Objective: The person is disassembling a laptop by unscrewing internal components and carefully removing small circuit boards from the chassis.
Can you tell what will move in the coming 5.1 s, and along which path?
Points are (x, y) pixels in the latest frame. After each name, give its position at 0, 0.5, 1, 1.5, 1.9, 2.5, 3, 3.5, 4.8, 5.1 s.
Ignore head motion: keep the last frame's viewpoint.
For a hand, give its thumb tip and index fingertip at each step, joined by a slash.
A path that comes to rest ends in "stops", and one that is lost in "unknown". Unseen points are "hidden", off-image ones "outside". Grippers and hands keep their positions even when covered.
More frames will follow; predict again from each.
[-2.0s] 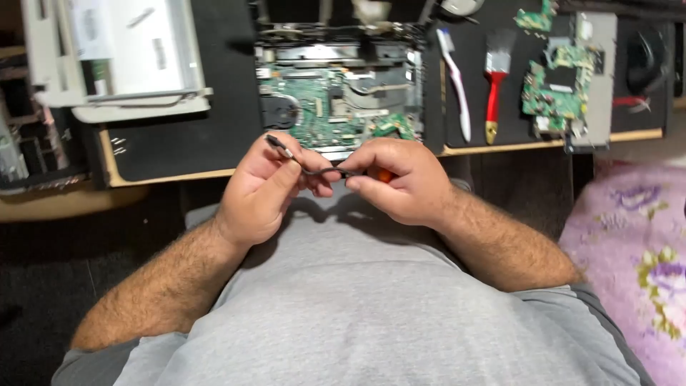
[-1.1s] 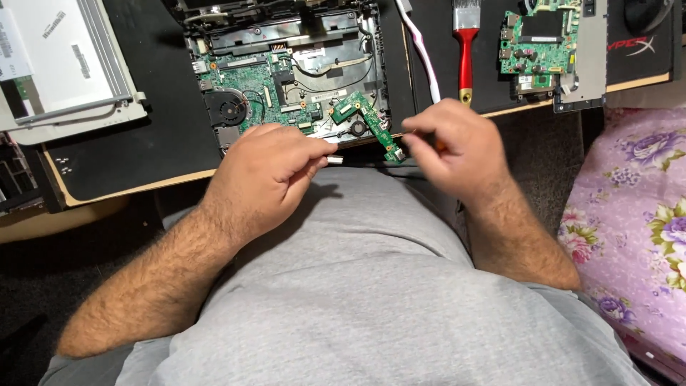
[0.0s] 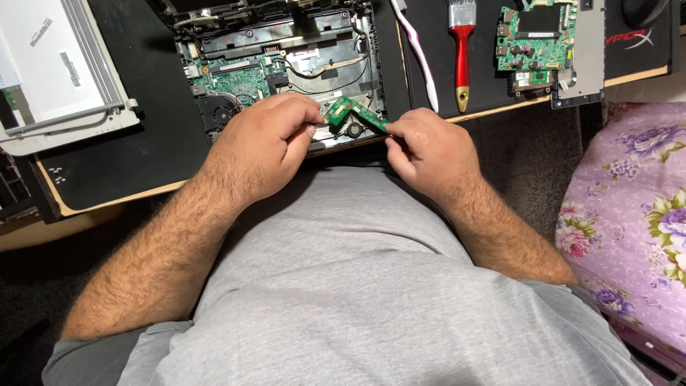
small green L-shaped circuit board: (367, 117) (365, 123) (363, 123) (370, 124) (370, 111) (370, 134) (371, 146) (367, 154) (367, 156) (369, 167)
short black cable with connectors: hidden hidden hidden (333, 107) (340, 110) hidden hidden (336, 121) stops
left hand: (310, 128)/(317, 124) (321, 109)/(321, 111) (317, 109)/(318, 105) (326, 105)/(323, 108) (329, 116)/(326, 112) (334, 119)/(328, 120) (336, 119)/(329, 125) (340, 119)/(335, 121) (346, 123)/(335, 119) (346, 123)/(337, 121)
right hand: (388, 137)/(391, 130) (369, 167)/(375, 146) (388, 165)/(375, 143) (380, 148)/(379, 138) (357, 121)/(360, 106) (356, 122)/(358, 114) (363, 121)/(358, 117) (363, 122)/(360, 124) (385, 125)/(359, 125) (358, 120)/(354, 115)

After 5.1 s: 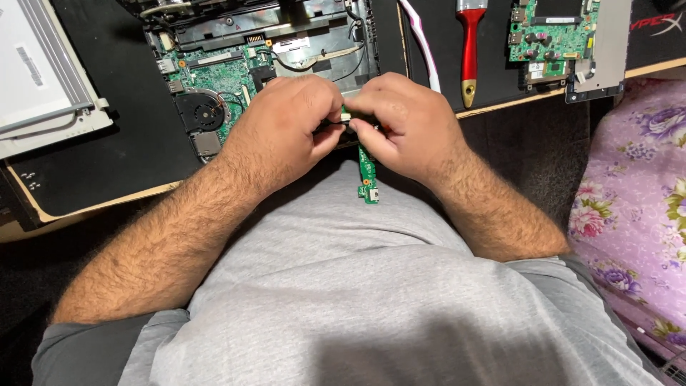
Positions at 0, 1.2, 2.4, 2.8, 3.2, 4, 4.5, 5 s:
small green L-shaped circuit board: (367, 164) (366, 175) (367, 177) (367, 176) (369, 172) (378, 64) (374, 54) (370, 59)
left hand: (340, 121)/(330, 118) (336, 123)/(332, 124) (338, 120)/(332, 123) (345, 121)/(329, 121) (342, 128)/(327, 125) (316, 111)/(339, 86) (316, 106)/(325, 93) (334, 116)/(326, 109)
right hand: (354, 119)/(349, 113) (349, 121)/(354, 124) (349, 121)/(353, 126) (351, 120)/(354, 123) (355, 116)/(356, 119) (378, 92)/(367, 65) (378, 76)/(384, 14) (379, 85)/(381, 37)

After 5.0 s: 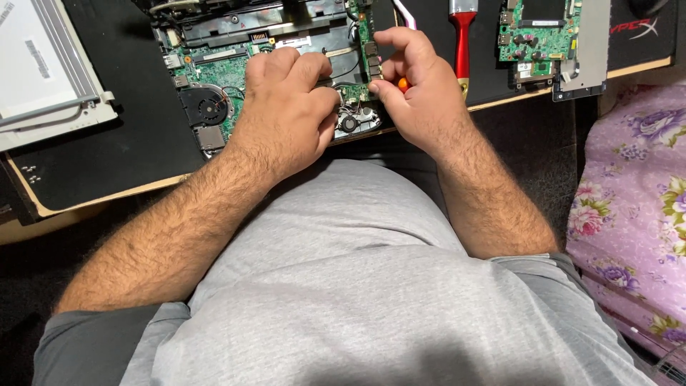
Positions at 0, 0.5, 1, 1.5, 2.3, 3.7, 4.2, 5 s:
small green L-shaped circuit board: (368, 59) (364, 60) (352, 55) (361, 58) (363, 59) (367, 44) (361, 51) (358, 51)
orange-handled screwdriver: (403, 84) (404, 87) hidden hidden hidden (424, 77) hidden hidden
left hand: (333, 113)/(326, 106) (337, 115)/(333, 110) (337, 114)/(340, 107) (349, 107)/(352, 96) (356, 109)/(351, 99) (371, 102)/(358, 83) (360, 105)/(351, 98) (355, 118)/(352, 106)
right hand: (377, 84)/(378, 38) (377, 89)/(377, 50) (369, 97)/(363, 65) (384, 106)/(378, 95) (380, 119)/(375, 95) (440, 64)/(456, 62) (371, 32)/(368, 23) (365, 25)/(362, 9)

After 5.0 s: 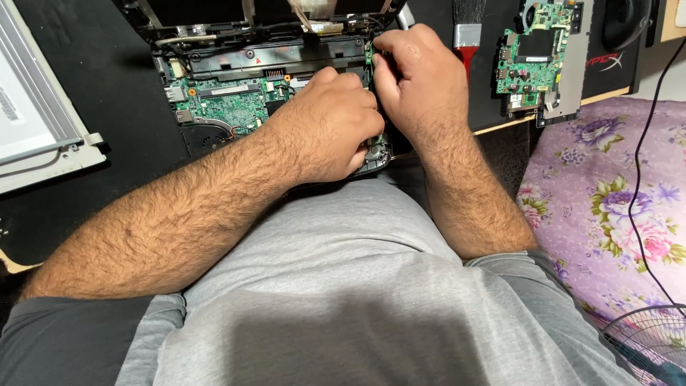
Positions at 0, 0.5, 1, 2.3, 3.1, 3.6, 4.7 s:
small green L-shaped circuit board: (371, 84) (378, 87) (388, 93) (388, 105) (382, 106) stops
orange-handled screwdriver: hidden (416, 119) (412, 148) hidden hidden (406, 155) (399, 151)
left hand: (366, 148)/(363, 136) (362, 158)/(360, 139) (367, 143)/(365, 146) (347, 143)/(339, 133) (348, 138)/(346, 134) (346, 136)/(348, 134) (349, 148)/(349, 130)
right hand: (379, 59)/(377, 43) (395, 108)/(392, 95) (395, 141)/(389, 135) (375, 153)/(369, 142) (362, 169)/(367, 158) (391, 156)/(384, 150) (378, 150)/(376, 128)

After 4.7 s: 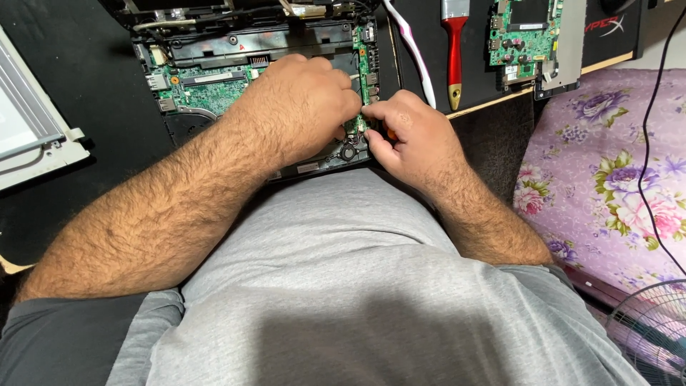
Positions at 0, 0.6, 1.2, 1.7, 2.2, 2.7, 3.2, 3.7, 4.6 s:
orange-handled screwdriver: (391, 134) (397, 130) (402, 127) (420, 97) (403, 87) (363, 125) (350, 97) (354, 92) (418, 110)
left hand: (341, 134)/(339, 115) (343, 135)/(341, 117) (344, 125)/(342, 123) (338, 264)/(331, 265) outside outside outside outside (342, 116)/(348, 83)
right hand: (370, 135)/(366, 112) (359, 134)/(363, 127) (387, 132)/(378, 119) (422, 109)/(452, 97) (410, 89)/(439, 84) (358, 136)/(378, 120) (347, 108)/(364, 98) (361, 100)/(372, 95) (433, 131)/(467, 121)

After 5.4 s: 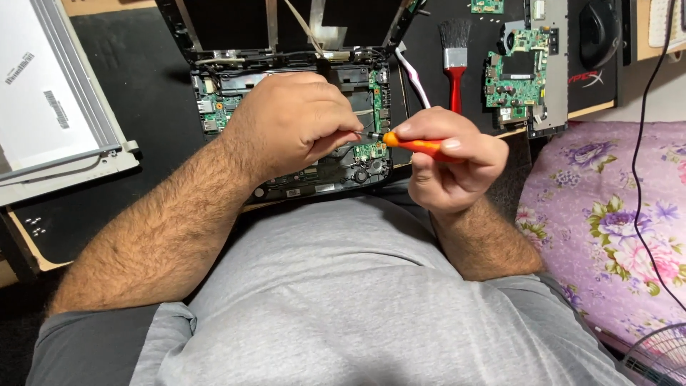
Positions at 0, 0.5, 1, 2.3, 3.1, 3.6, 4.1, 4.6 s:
orange-handled screwdriver: (412, 144) (405, 146) (398, 157) (405, 166) (400, 163) (399, 165) stops
left hand: (364, 130)/(355, 131) (361, 135)/(348, 133) (364, 142)/(349, 142) (362, 148)/(352, 151) (358, 149)/(356, 151) (362, 149)/(351, 153) stops
right hand: (420, 159)/(447, 144) (415, 160)/(436, 146) (397, 172)/(423, 160) (401, 171)/(423, 163) (397, 170)/(412, 167) (395, 171)/(409, 170) stops

